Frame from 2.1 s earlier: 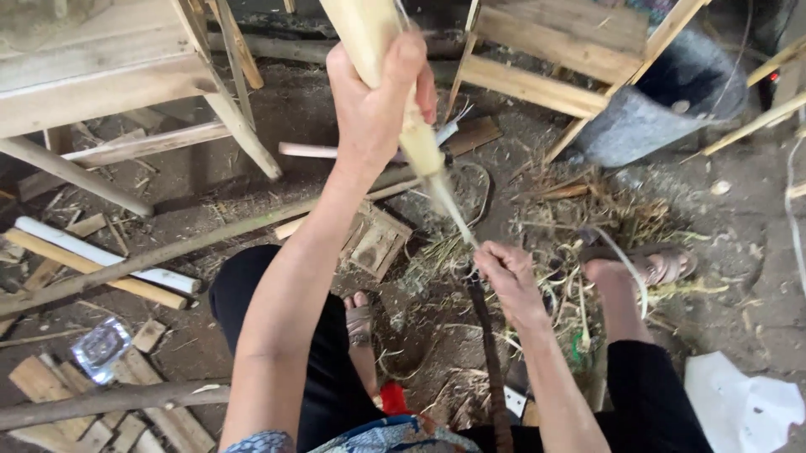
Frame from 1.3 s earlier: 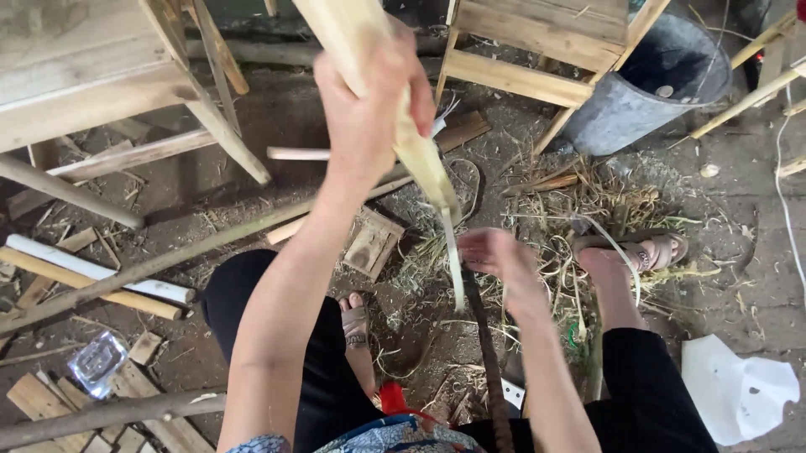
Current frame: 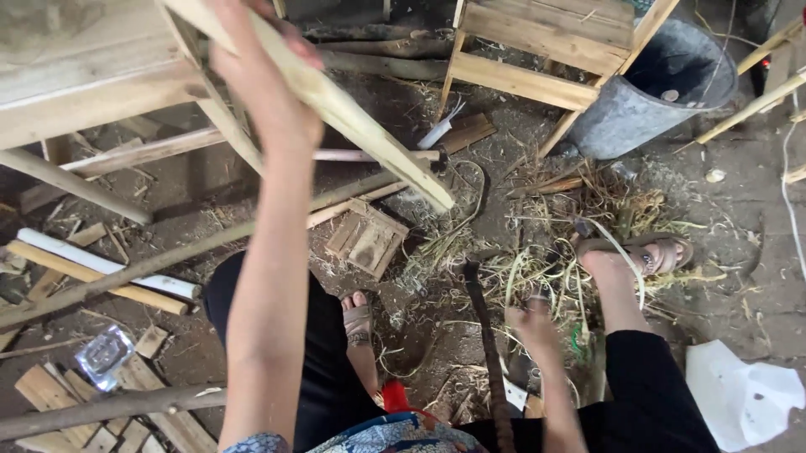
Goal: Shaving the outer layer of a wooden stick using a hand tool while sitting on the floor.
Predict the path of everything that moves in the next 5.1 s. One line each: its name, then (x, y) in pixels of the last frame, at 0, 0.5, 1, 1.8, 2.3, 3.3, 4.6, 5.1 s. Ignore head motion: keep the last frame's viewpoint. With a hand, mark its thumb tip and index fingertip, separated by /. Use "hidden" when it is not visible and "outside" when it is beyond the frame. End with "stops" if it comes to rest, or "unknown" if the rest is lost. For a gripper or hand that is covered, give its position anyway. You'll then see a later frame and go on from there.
pale peeled wooden stick: (309, 88) (338, 121) (401, 184) (375, 176) (355, 179) (364, 180) (358, 153) (339, 152)
dark long-handled billhook: (489, 346) (496, 335) (479, 312) (448, 297) (451, 301) (442, 300) (470, 305) (480, 310)
left hand: (227, 1)/(273, 11) (387, 122)/(366, 113) (438, 185)/(398, 163) (415, 181)/(404, 179) (405, 177)/(396, 169) (414, 182)/(404, 159) (396, 170)/(385, 152) (358, 144)/(349, 130)
right hand: (505, 312)/(533, 296) (473, 299)/(475, 314) (458, 293)/(453, 301) (427, 274)/(428, 288) (434, 285)/(437, 294) (427, 275)/(425, 289) (456, 274)/(451, 289) (454, 280)/(451, 288)

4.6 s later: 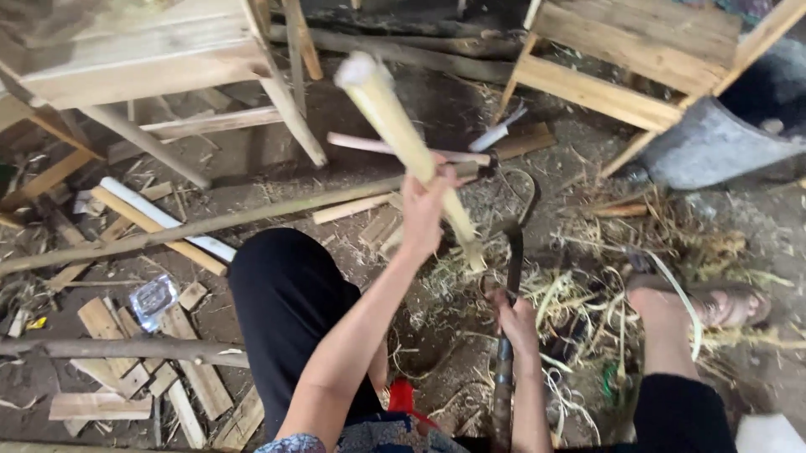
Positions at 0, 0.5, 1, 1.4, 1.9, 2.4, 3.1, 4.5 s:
pale peeled wooden stick: (413, 154) (393, 151) (379, 189) (388, 191) (385, 183) (386, 192) (387, 196) (252, 163)
dark long-handled billhook: (506, 333) (507, 346) (486, 354) (482, 354) (478, 353) (481, 343) (478, 371) (532, 376)
left hand: (450, 175)/(441, 155) (412, 145)/(406, 130) (408, 172)/(403, 172) (413, 179)/(412, 182) (411, 174)/(406, 172) (418, 182)/(410, 180) (417, 180)/(413, 173) (324, 145)/(337, 153)
right hand: (499, 291)/(490, 305) (495, 297)/(491, 305) (464, 297)/(470, 312) (455, 305)/(451, 308) (444, 289)/(454, 313) (454, 294)/(455, 309) (449, 307)/(456, 318) (515, 312)/(526, 327)

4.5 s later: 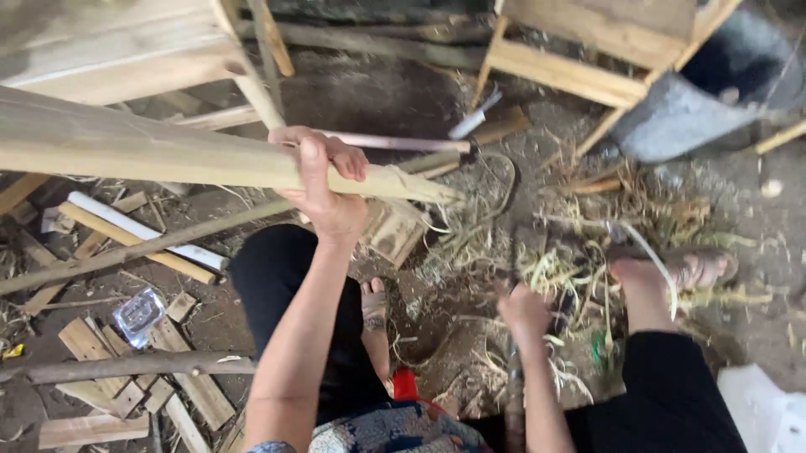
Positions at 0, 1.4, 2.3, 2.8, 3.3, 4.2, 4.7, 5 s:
pale peeled wooden stick: (233, 161) (219, 118) (239, 129) (254, 142) (253, 135) (285, 148) (261, 125) (256, 124)
dark long-handled billhook: (514, 346) (443, 358) stops
left hand: (304, 138)/(317, 146) (233, 93)/(263, 114) (207, 96)/(241, 115) (191, 98)/(231, 114) (199, 99)/(240, 113) (172, 100)/(209, 108) (241, 94)/(262, 95) (281, 98)/(280, 101)
right hand: (492, 290)/(503, 304) (505, 198)/(490, 201) (489, 246)/(514, 203) (549, 216)/(540, 220) (467, 219)/(472, 210) (539, 236)/(535, 231) (576, 289)/(573, 295) (475, 242)/(508, 214)

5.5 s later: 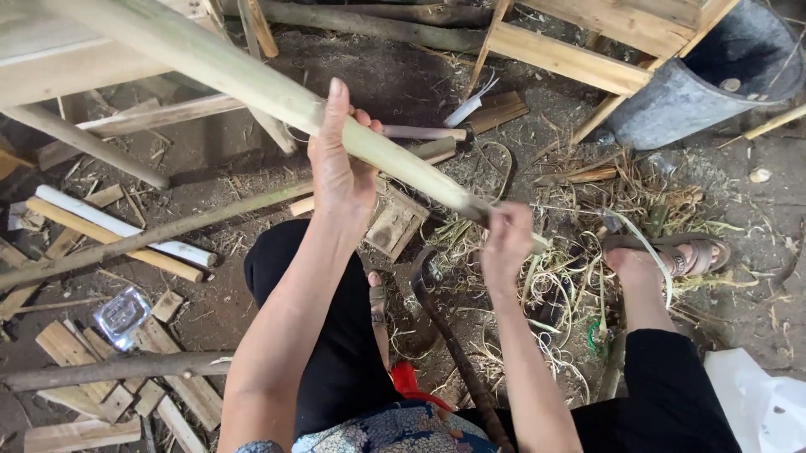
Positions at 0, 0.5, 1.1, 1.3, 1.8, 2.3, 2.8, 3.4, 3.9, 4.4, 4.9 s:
pale peeled wooden stick: (309, 113) (380, 129) (358, 151) (391, 189) (371, 186) (368, 178) (374, 157) (385, 122) (279, 169) (298, 190) (306, 191)
dark long-handled billhook: (453, 346) (450, 345) (485, 324) (443, 307) (417, 297) (429, 297) (429, 279) (456, 290) (475, 303) (517, 321) (489, 311)
left hand: (338, 91)/(345, 102) (422, 111)/(403, 114) (348, 110)/(315, 100) (390, 146)/(350, 140) (357, 151)/(332, 144) (346, 137)/(323, 129) (392, 122)/(365, 112) (440, 140)/(426, 141) (308, 149)/(330, 174) (226, 154)/(260, 179) (253, 149)/(285, 164)
right hand: (500, 211)/(498, 211) (415, 319)/(422, 304) (465, 277)/(468, 290) (419, 274)/(417, 283) (402, 271)/(400, 295) (415, 267)/(410, 275) (409, 248)/(413, 259) (432, 239)/(435, 249) (456, 255)/(462, 258) (505, 261)/(502, 271) (466, 251)/(475, 248)

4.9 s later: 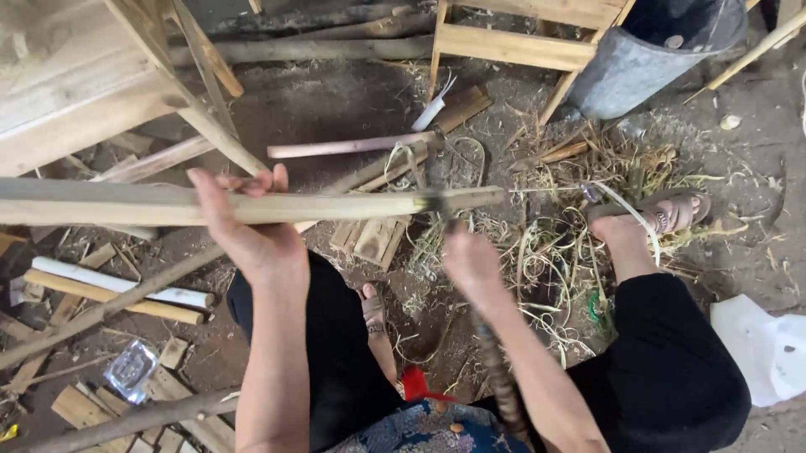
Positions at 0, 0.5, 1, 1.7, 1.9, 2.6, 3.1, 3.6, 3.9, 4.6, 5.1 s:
pale peeled wooden stick: (252, 209) (259, 213) (270, 205) (267, 202) (265, 205) (271, 206) (270, 211) (267, 210) (265, 218) (311, 213) (286, 216)
dark long-handled billhook: (472, 296) (463, 305) (474, 296) (552, 294) (506, 288) (442, 276) (526, 300) (465, 286) (492, 281) (575, 296) (499, 323)
left hand: (188, 178)/(227, 187) (207, 180)/(245, 198) (195, 180)/(239, 200) (180, 179)/(222, 178) (179, 181)/(233, 194) (190, 185)/(238, 208) (158, 183)/(206, 201) (189, 181)/(229, 200) (181, 190)/(226, 212) (176, 201)/(211, 216) (199, 189)/(240, 200)
right hand: (440, 242)/(449, 238) (430, 254)/(427, 247) (440, 254)/(448, 257) (532, 221)/(536, 241) (479, 224)/(483, 226) (423, 259)/(433, 242) (504, 238)/(504, 230) (441, 248)/(447, 237) (457, 227)/(466, 226) (590, 236)/(596, 246) (476, 279)/(486, 269)

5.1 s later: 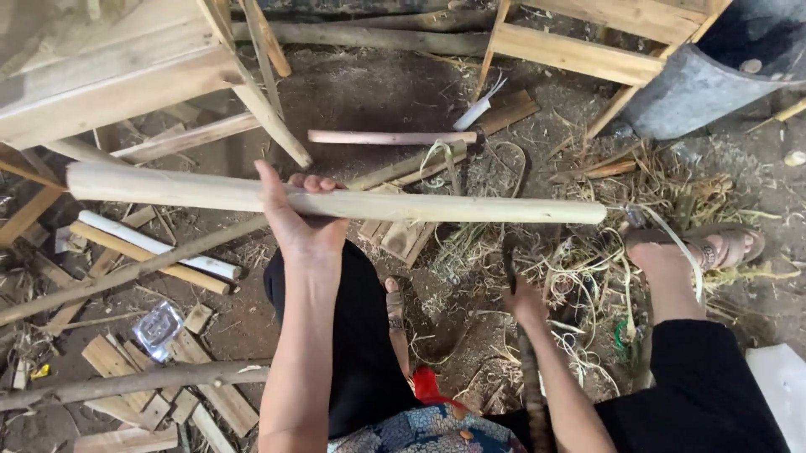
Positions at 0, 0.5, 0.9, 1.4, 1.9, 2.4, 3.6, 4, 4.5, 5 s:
pale peeled wooden stick: (330, 203) (326, 189) (303, 196) (362, 201) (398, 182) (392, 191) (362, 192) (310, 189) (258, 203) (262, 200)
dark long-handled billhook: (525, 340) (509, 355) (509, 355) (509, 355) (509, 355) (509, 355) (509, 355) (509, 355) (540, 291) (595, 294)
left hand: (252, 166)/(288, 181) (278, 160)/(322, 166) (279, 181)/(332, 180) (258, 169)/(316, 177) (221, 167)/(270, 175) (231, 169)/(280, 176) (234, 154)/(275, 157) (289, 164)/(318, 183) (243, 171)/(278, 192) (258, 182)/(251, 184)
right hand: (499, 289)/(509, 280) (474, 242)/(456, 233) (455, 196)/(438, 218) (476, 239)/(476, 272) (631, 275)/(625, 282) (679, 194)/(653, 203) (621, 213)/(604, 197) (466, 302)/(500, 264) (536, 270)/(527, 272) (624, 272)/(607, 258)

